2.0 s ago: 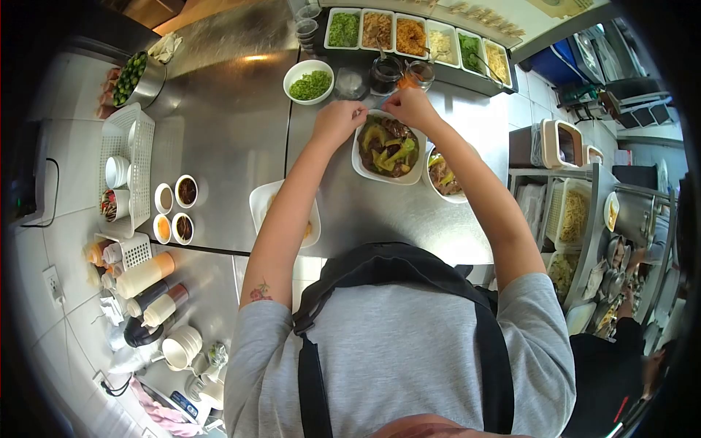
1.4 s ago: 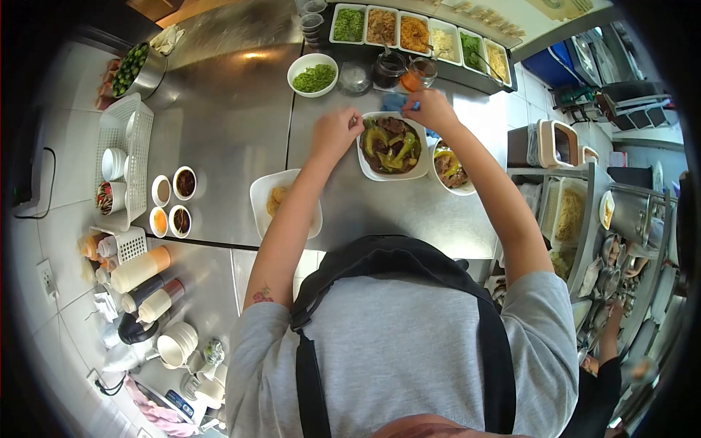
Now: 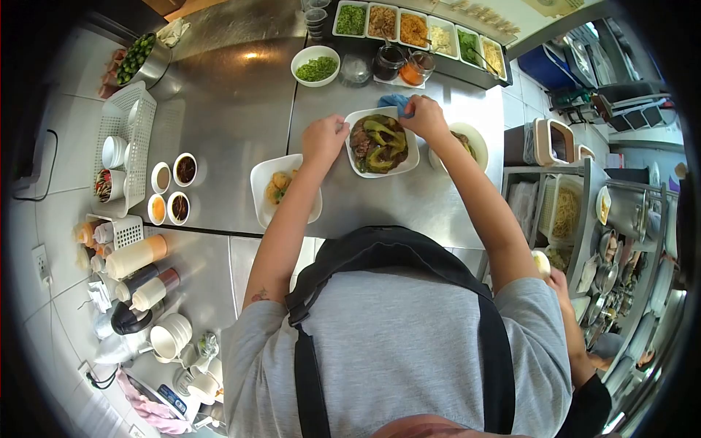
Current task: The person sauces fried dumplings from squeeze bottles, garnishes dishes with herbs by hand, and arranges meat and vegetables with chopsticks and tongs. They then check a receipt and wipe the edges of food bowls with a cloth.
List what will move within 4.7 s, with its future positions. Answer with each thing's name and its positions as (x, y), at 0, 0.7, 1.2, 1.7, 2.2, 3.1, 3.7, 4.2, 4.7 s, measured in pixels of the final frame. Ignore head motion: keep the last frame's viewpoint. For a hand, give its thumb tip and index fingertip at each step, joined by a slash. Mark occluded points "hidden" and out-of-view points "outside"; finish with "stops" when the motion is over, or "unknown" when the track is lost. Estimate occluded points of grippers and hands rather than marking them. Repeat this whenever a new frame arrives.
square white bowl of beef and greens: (381, 142) (360, 148) (332, 148) (330, 154) (312, 140) (353, 135) (328, 135) (238, 118) (244, 113)
blue cloth: (394, 105) (387, 121) (390, 156) (367, 128) (352, 171) (367, 172) (377, 172) (381, 160) (368, 157)
left hand: (347, 125)/(342, 124) (354, 109)/(350, 103) (314, 115)/(314, 111) (339, 118)/(331, 112) (276, 129)/(282, 117) (306, 150)/(319, 147) (282, 156)/(294, 146) (217, 143)/(222, 137) (226, 140)/(233, 137)
right hand: (404, 120)/(409, 112) (370, 111)/(373, 108) (389, 147)/(387, 121) (337, 102)/(334, 106) (358, 164)/(361, 134) (400, 117)/(368, 101) (370, 148)/(359, 144) (387, 144)/(387, 149) (364, 153)/(379, 143)

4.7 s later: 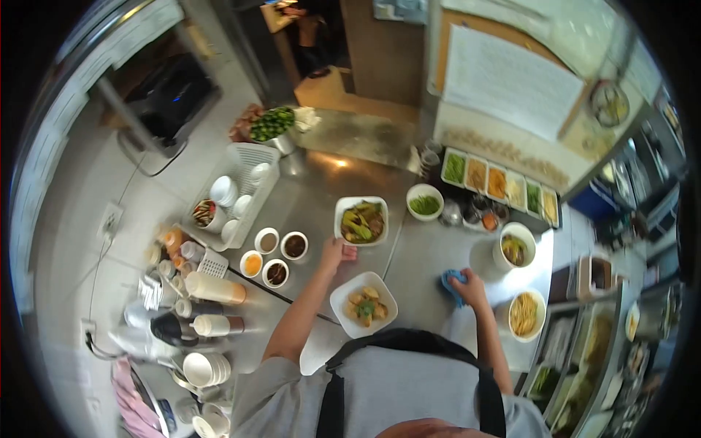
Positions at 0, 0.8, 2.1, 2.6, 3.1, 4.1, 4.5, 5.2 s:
square white bowl of beef and greens: (361, 221) (362, 218) (364, 204) (364, 202) (363, 194) (356, 164) stops
wooden clothespin: hidden hidden hidden (378, 166) (359, 166) (351, 137) stops
paper order receipt: (159, 17) (159, 17) hidden hidden hidden (169, 26) (244, 254) (282, 339)
left hand: (341, 237)/(346, 237) (342, 235)/(343, 231) (344, 218)/(346, 219) (344, 214)/(347, 215) (339, 203)/(340, 200) (166, 32)/(169, 37) (252, 268)/(259, 256) (291, 353)/(279, 343)
right hand: (449, 280)/(460, 274) (450, 284)/(455, 275) (476, 134)/(476, 132) (382, 155)/(383, 152) (360, 154)/(364, 150) (618, 203)/(613, 187) (294, 269)/(297, 254) (296, 336)/(291, 332)

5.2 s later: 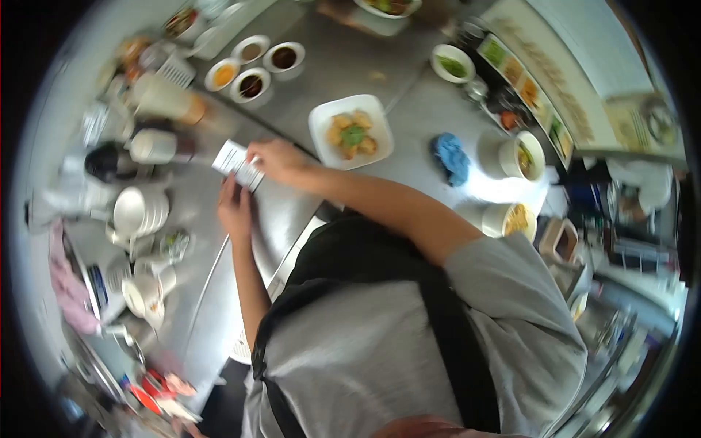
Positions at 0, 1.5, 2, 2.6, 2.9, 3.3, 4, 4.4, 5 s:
blue cloth: (450, 159) (450, 159) (450, 159) (450, 159) (450, 159) (450, 159) (450, 159) (450, 159) (434, 159)
paper order receipt: (240, 164) (241, 169) (227, 146) hidden hidden hidden hidden hidden hidden
left hand: (246, 189)/(233, 174) (242, 186)/(226, 174) (223, 175)/(216, 162) (226, 164)/(221, 160) (227, 163)/(222, 159) (226, 164)/(222, 160) (226, 165)/(224, 163) (237, 167)/(235, 168) (301, 168)/(302, 168)
right hand: (257, 164)/(253, 158) (245, 156)/(244, 139) (235, 147)/(237, 138) unknown

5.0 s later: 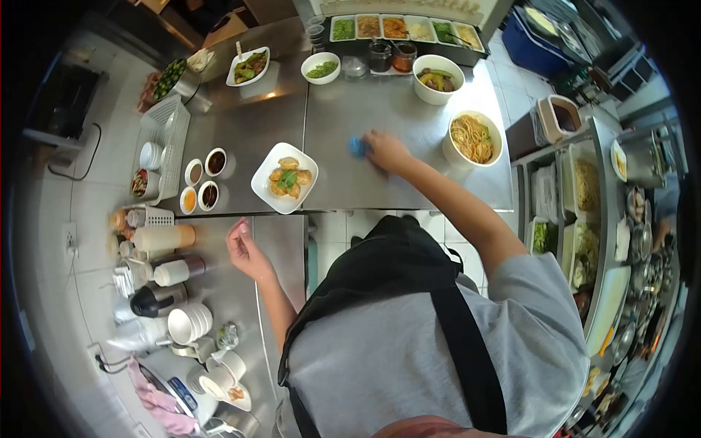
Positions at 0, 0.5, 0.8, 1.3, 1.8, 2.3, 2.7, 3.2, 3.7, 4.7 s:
blue cloth: (360, 147) (363, 232) (325, 108) (451, 216) (505, 158) (451, 173) (337, 231) (300, 287) (209, 305) (231, 283)
round paper tub of noodles: (473, 140) (473, 140) (473, 140) (473, 140) (473, 138) (367, 215) (256, 314) (221, 345) (233, 323) (242, 326)
left hand: (243, 228)/(247, 227) (288, 248)/(292, 248) (294, 294)/(299, 291) (401, 188)/(398, 179) (451, 135)/(441, 140) (347, 243)/(349, 239) (261, 335)/(266, 333) (260, 332)/(257, 329) (221, 333)/(223, 331) (224, 335)/(221, 334)
right hand: (368, 157)/(361, 145) (380, 222)/(367, 219) (341, 115)/(330, 108) (466, 212)/(463, 208) (516, 152)/(516, 146) (453, 152)/(454, 159) (303, 231)/(308, 233) (252, 310)/(262, 303) (203, 313)/(202, 306) (227, 307)/(220, 301)

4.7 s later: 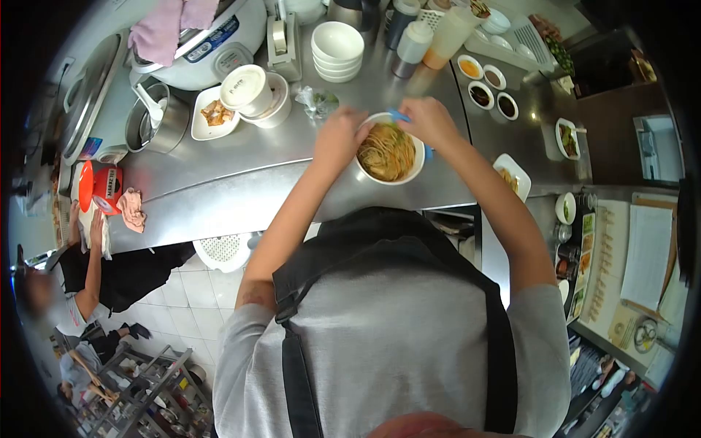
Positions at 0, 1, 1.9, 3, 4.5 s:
blue cloth: (403, 118) (409, 125) (421, 143) (517, 335) (459, 131)
round paper tub of noodles: (389, 150) (383, 149) (386, 129) (370, 121) (370, 121)
round paper tub of beef and greens: (563, 292) (563, 292) (563, 292) (557, 298) (441, 156)
left hand: (370, 121)/(365, 115) (370, 119)/(364, 116) (370, 95)/(368, 94) (556, 282)/(551, 275) (450, 123)/(446, 117)
right hand: (398, 124)/(406, 115) (406, 131)/(414, 120) (419, 148)/(429, 142) (531, 343)/(527, 337) (458, 130)/(460, 126)

